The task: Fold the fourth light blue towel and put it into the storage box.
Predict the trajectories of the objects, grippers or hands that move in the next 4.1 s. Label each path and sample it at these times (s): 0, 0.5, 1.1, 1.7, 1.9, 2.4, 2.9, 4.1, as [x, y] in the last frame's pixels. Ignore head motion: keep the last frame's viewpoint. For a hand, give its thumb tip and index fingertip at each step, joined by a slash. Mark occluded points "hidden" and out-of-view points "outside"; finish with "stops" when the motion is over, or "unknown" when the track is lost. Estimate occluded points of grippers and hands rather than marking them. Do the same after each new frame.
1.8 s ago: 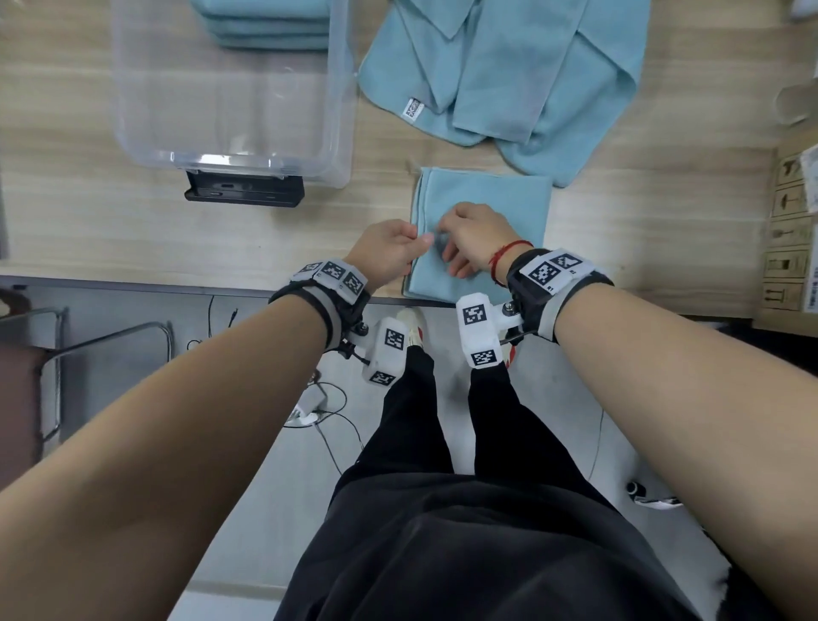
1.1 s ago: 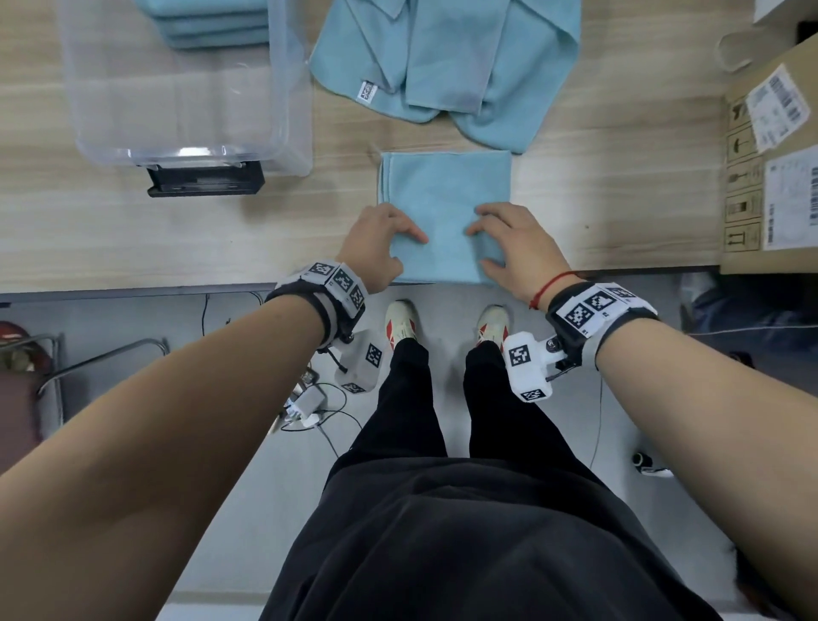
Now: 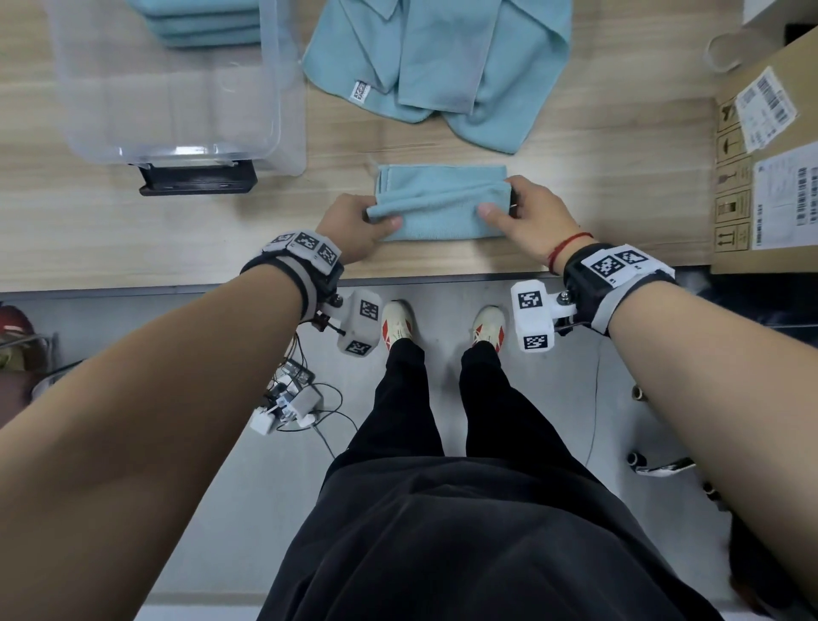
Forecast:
light blue towel: [441, 201] [445, 195] [446, 193] [441, 196] [444, 206] [481, 241] [519, 148] [186, 44]
left hand: [399, 220]/[393, 226] [403, 169]/[394, 207] [400, 170]/[369, 189] [404, 174]/[371, 189] [410, 191]/[400, 159] [433, 228]/[442, 211] [462, 121]/[498, 110] [102, 12]/[98, 30]
right hand: [481, 207]/[488, 197] [493, 169]/[500, 208] [517, 160]/[517, 145] [476, 206]/[478, 160] [480, 219]/[480, 175] [518, 248]/[524, 210] [524, 165]/[542, 136] outside/[247, 5]

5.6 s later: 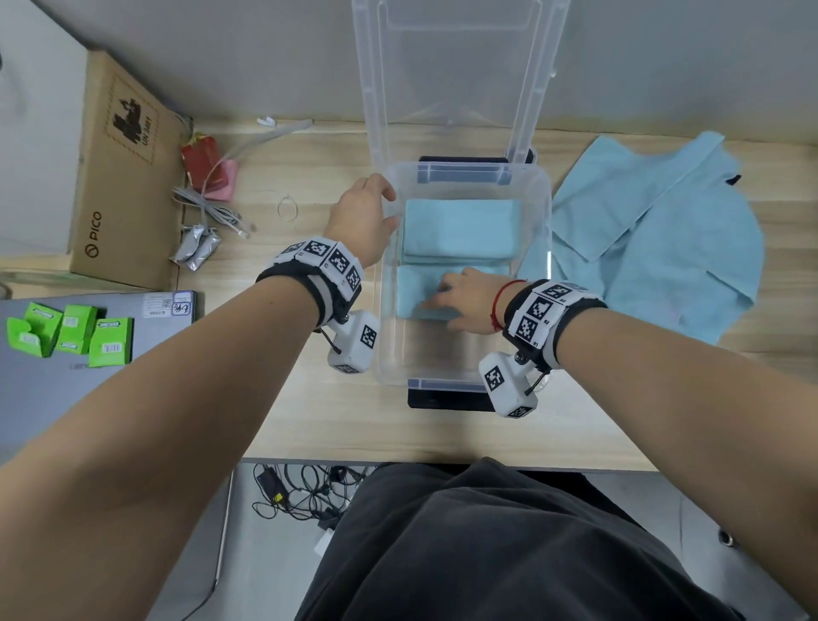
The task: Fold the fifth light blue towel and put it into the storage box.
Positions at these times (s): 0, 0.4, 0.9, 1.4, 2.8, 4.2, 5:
light blue towel: [652, 224] [652, 224] [652, 224] [672, 233] outside outside [795, 338]
left hand: [393, 212]/[388, 194] [403, 202]/[404, 183] [619, 237]/[622, 228] [679, 267]/[642, 236] outside outside/[816, 336] [744, 333]/[710, 335]
right hand: [449, 319]/[423, 300] [579, 217]/[566, 218] [724, 289]/[731, 261] [755, 291]/[780, 260] outside outside outside

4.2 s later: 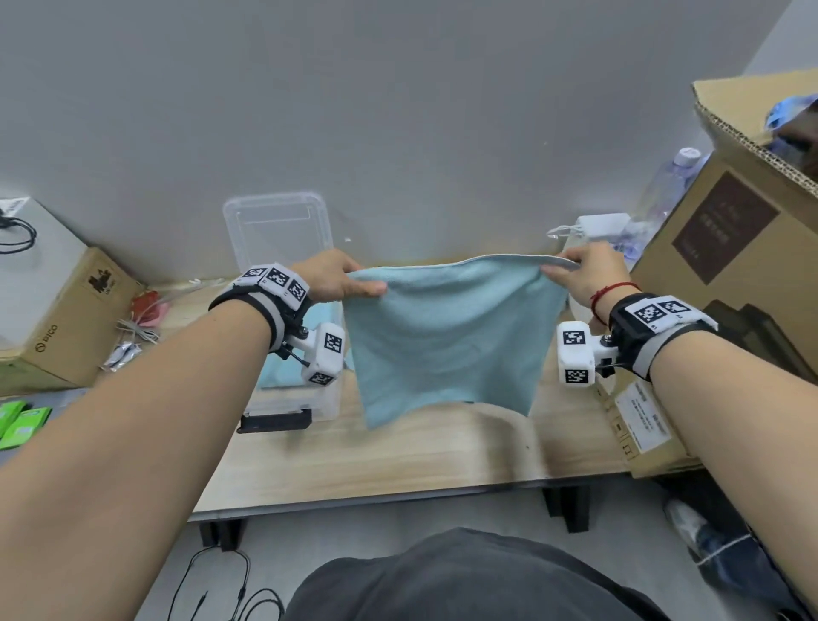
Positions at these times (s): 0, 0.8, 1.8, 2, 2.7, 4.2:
light blue towel: [454, 330] [461, 339] [454, 435] [452, 432] stops
left hand: [389, 289]/[368, 298] [387, 322]/[385, 332] [378, 416]/[375, 418] [378, 408]/[376, 409] [378, 409]/[372, 409] [410, 424]/[404, 420]
right hand: [543, 266]/[553, 270] [542, 320]/[540, 342] [524, 400]/[530, 412] [524, 395]/[529, 407] [517, 388]/[523, 391] [495, 441]/[489, 416]

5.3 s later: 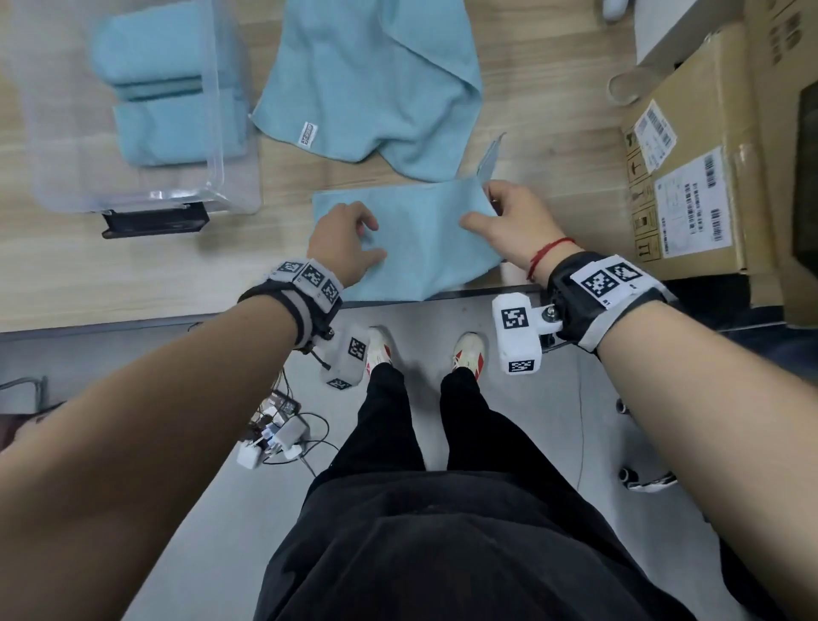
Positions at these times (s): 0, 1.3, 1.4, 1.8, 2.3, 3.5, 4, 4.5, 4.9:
light blue towel: [415, 237] [370, 240] [369, 242] [370, 243] [371, 241] [374, 226] stops
left hand: [382, 253]/[372, 229] [325, 263]/[320, 252] [325, 258]/[316, 243] [333, 281]/[313, 232] [334, 273]/[312, 210] [341, 234]/[326, 261] [330, 206]/[300, 234] [334, 220]/[308, 234] [332, 219]/[310, 212]
right hand: [461, 219]/[471, 218] [395, 278]/[394, 251] [392, 278]/[393, 249] [406, 299]/[402, 259] [427, 315]/[405, 251] [418, 207]/[421, 219] [415, 194]/[430, 216] [435, 185]/[436, 179] [386, 236]/[379, 198]

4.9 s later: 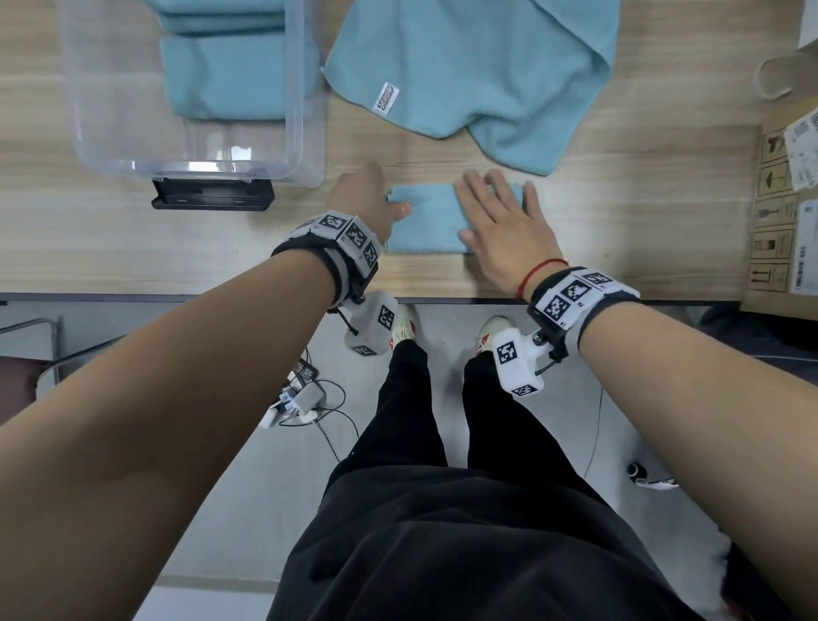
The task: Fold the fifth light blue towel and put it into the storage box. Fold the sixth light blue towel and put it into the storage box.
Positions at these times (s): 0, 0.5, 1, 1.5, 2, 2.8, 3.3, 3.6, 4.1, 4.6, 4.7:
light blue towel: [447, 218] [478, 246] [533, 277] [507, 181] outside [189, 45] [186, 34] [204, 47] [188, 37] stops
left hand: [405, 203]/[380, 192] [429, 233]/[433, 211] [489, 256]/[505, 242] [401, 149]/[442, 124] outside [123, 16]/[113, 25] outside [155, 44]/[197, 58] outside outside outside
right hand: [466, 230]/[462, 184] [522, 255]/[520, 211] [562, 303]/[562, 220] [547, 183]/[574, 165] outside [277, 21]/[284, 29] [288, 0]/outside [247, 45]/[260, 65] outside outside [527, 7]/outside

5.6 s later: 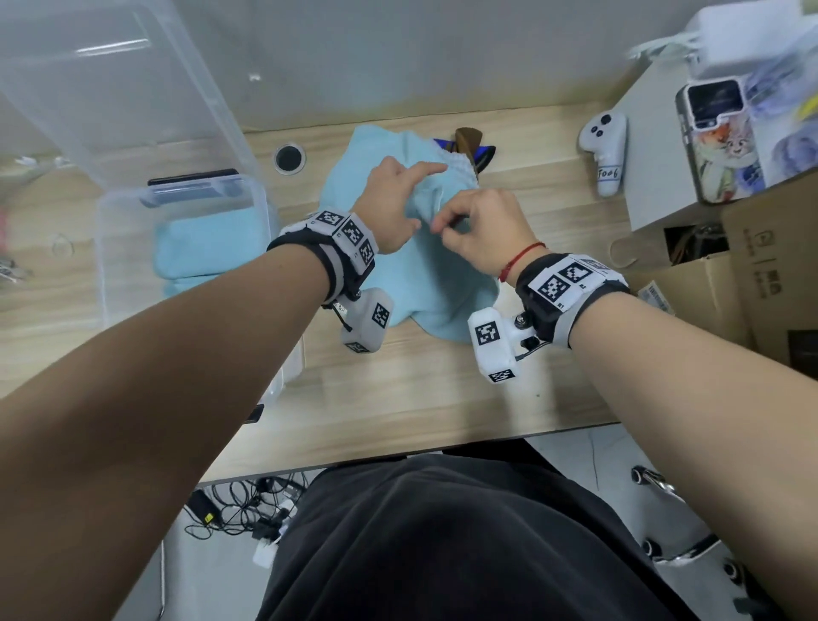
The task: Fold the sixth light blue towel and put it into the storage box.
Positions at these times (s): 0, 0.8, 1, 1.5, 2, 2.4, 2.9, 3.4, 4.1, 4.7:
light blue towel with white tag: [415, 243] [420, 280] [414, 305] [417, 369] [437, 351] [456, 265] [433, 361] [436, 398] [435, 379] [437, 383]
left hand: [421, 224]/[437, 177] [386, 286]/[344, 279] [366, 330]/[333, 326] [357, 386]/[352, 369] [333, 356]/[307, 352] [256, 283]/[256, 244] [369, 414]/[350, 392] [344, 396]/[336, 392] [329, 367]/[316, 362] [335, 388]/[313, 359]
right hand: [446, 230]/[436, 230] [467, 200]/[482, 222] [465, 283]/[468, 287] [486, 346]/[484, 327] [661, 275]/[647, 256] [763, 213]/[763, 174] [533, 407]/[554, 413] [528, 372]/[528, 368] [515, 324]/[519, 321] [503, 349]/[540, 333]

